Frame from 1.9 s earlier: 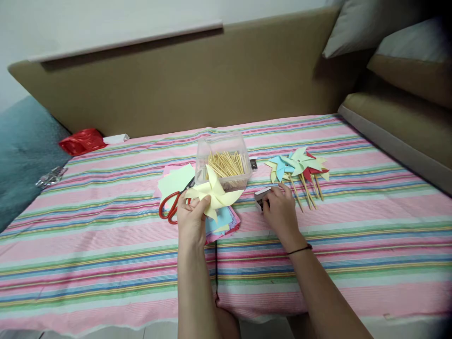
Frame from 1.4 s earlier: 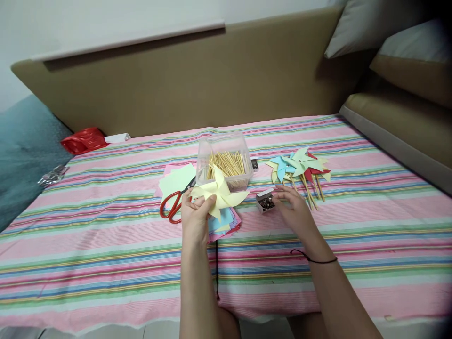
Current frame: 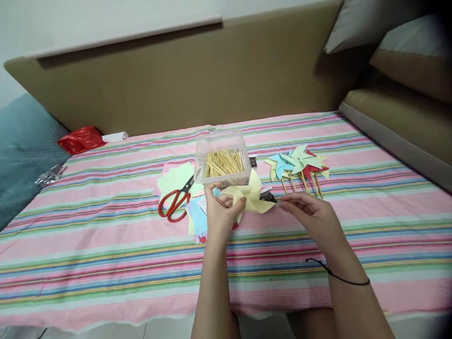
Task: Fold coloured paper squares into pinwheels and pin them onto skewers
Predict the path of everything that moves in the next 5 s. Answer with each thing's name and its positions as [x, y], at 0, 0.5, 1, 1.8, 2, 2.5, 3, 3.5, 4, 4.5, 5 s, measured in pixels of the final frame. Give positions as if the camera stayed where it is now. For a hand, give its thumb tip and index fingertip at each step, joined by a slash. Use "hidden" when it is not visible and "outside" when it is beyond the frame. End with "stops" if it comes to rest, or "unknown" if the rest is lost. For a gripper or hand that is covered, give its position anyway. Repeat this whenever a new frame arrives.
pale yellow paper pinwheel: [249, 196] [259, 194] [261, 194] [263, 196] [264, 197] [262, 199] [264, 200] [264, 202] [264, 198] [265, 198] [239, 191]
left hand: [246, 197]/[222, 187] [256, 198]/[232, 185] [262, 200]/[235, 185] [263, 200]/[236, 185] [262, 201]/[237, 186] [259, 203]/[238, 185] [262, 201]/[236, 181] [262, 203]/[240, 185] [261, 200]/[235, 180] [266, 205]/[241, 180] [235, 193]/[216, 182]
right hand: [281, 203]/[280, 201] [268, 202]/[267, 205] [263, 201]/[261, 203] [263, 201]/[273, 198] [263, 202]/[281, 185] [261, 204]/[279, 183] [264, 203]/[279, 184] [264, 205]/[278, 185] [264, 202]/[277, 181] [266, 202]/[277, 184] [272, 196]/[277, 181]

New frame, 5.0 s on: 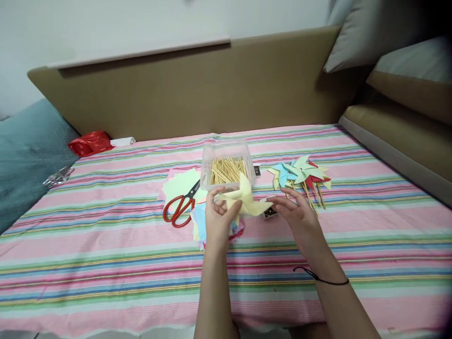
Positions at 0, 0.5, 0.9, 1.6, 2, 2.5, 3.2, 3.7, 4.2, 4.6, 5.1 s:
pale yellow paper pinwheel: [245, 199] [188, 203] [188, 212] [168, 222] [167, 224] [192, 216] [224, 217] [230, 221] [228, 224] stops
wooden skewer: hidden hidden hidden hidden hidden [215, 160] [244, 220] [248, 217] stops
left hand: [242, 201]/[223, 189] [183, 203]/[174, 195] [177, 216]/[168, 199] [161, 220]/[154, 208] [159, 220]/[154, 208] [185, 213]/[173, 200] [219, 211]/[206, 189] [232, 213]/[222, 190] [225, 205]/[221, 191] [224, 205]/[219, 189] [219, 206]/[218, 193]
right hand: [277, 204]/[282, 190] [266, 208]/[270, 195] [254, 192]/[258, 176] [221, 172]/[220, 173] [216, 178]/[218, 172] [217, 162]/[217, 163] [242, 218]/[242, 218] [253, 221]/[249, 219] [254, 221]/[249, 222] [252, 223]/[247, 223] [254, 223]/[247, 219]

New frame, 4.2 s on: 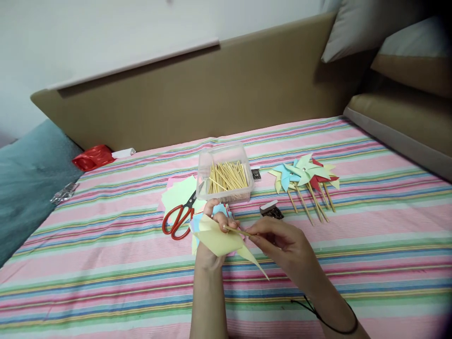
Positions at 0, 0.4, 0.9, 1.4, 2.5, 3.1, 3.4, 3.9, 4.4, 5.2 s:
pale yellow paper pinwheel: [224, 241] [223, 243] [222, 245] [222, 246] [223, 248] [221, 247] [220, 247] [218, 249] [220, 239] [220, 241]
left hand: [218, 220]/[216, 203] [217, 221]/[214, 202] [212, 222]/[213, 206] [208, 224]/[212, 205] [205, 228]/[211, 209] [206, 220]/[211, 208] [205, 220]/[210, 209] [206, 218]/[212, 213] [215, 213]/[216, 201] [224, 222]/[219, 204]

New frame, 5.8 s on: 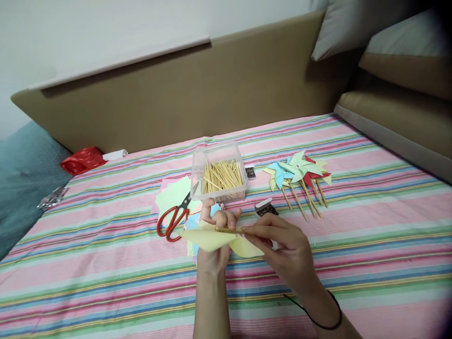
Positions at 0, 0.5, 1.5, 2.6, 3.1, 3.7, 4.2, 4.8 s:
pale yellow paper pinwheel: [218, 238] [211, 243] [225, 205] [230, 204] [233, 202] [236, 200] [236, 202] [256, 181]
metal thumbtack: hidden hidden hidden [230, 204] [233, 202] [236, 200] [236, 202] [256, 181]
wooden skewer: [240, 232] [240, 234] [240, 240] [246, 230] [251, 227] [253, 226] [253, 227] [263, 217]
left hand: [218, 225]/[212, 204] [207, 216]/[206, 204] [225, 208]/[193, 196] [214, 208]/[213, 207] [214, 209]/[218, 199] [214, 208]/[214, 203] [210, 211]/[214, 205] [207, 208]/[200, 197]
right hand: [249, 236]/[239, 231] [250, 237]/[239, 236] [242, 241]/[239, 235] [250, 247]/[253, 255] [256, 245]/[255, 246] [258, 244]/[257, 245] [259, 243]/[257, 245] [261, 231]/[261, 232]

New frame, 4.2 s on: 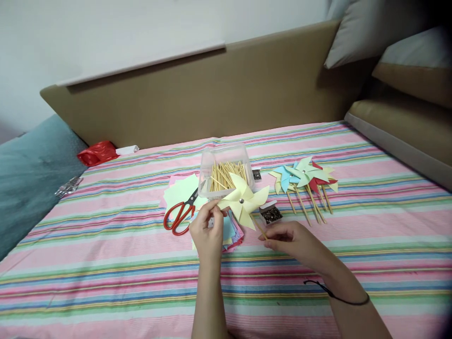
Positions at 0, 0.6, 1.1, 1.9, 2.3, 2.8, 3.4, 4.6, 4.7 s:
pale yellow paper pinwheel: [242, 201] [263, 181] [302, 165] [277, 174] [278, 175] [275, 173] [278, 177] [271, 178] [271, 178]
metal thumbtack: [242, 201] [263, 182] [270, 178] [277, 174] [279, 175] [275, 173] [278, 177] stops
wooden skewer: [257, 226] [267, 216] [293, 198] [285, 198] [289, 198] [288, 196] [288, 198] [287, 202] [287, 202]
left hand: [217, 207]/[220, 202] [215, 204]/[208, 193] [266, 223]/[265, 220] [258, 220]/[257, 218] [251, 218]/[251, 218] [248, 215]/[248, 215] [248, 216]/[248, 216] [208, 216]/[199, 211] [217, 223]/[205, 211]
right hand: [263, 241]/[260, 243] [264, 230]/[264, 231] [286, 209]/[287, 204] [286, 204]/[284, 204] [293, 205]/[289, 205] [292, 205]/[287, 206] [291, 205]/[288, 207] [276, 210]/[271, 211] [266, 213]/[259, 213]

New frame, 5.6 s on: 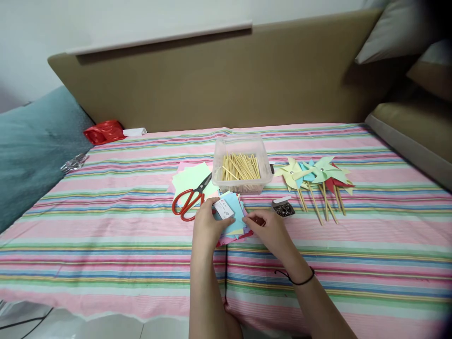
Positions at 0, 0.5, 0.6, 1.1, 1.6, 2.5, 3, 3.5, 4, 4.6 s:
small white box: [223, 209] [208, 203] [205, 203] [207, 201] [216, 207] [227, 211] stops
light blue paper square: [232, 213] [226, 212] [229, 211] [238, 217] [298, 202] [309, 201] [305, 201] [368, 194] [354, 228] [294, 176]
left hand: [232, 220]/[222, 202] [221, 206]/[209, 196] [218, 206]/[205, 195] [220, 205]/[207, 193] [227, 212]/[216, 199] [209, 210]/[208, 206] [211, 210]/[212, 212] [208, 208]/[210, 209] [204, 192]/[202, 191] [273, 190]/[294, 198]
right hand: [245, 217]/[245, 226] [249, 213]/[250, 221] [252, 212]/[252, 219] [258, 213]/[264, 224] [328, 205]/[329, 207] [332, 204]/[333, 204] [330, 202]/[327, 205] [344, 197]/[324, 206] [312, 206]/[306, 209] [304, 201]/[300, 205]

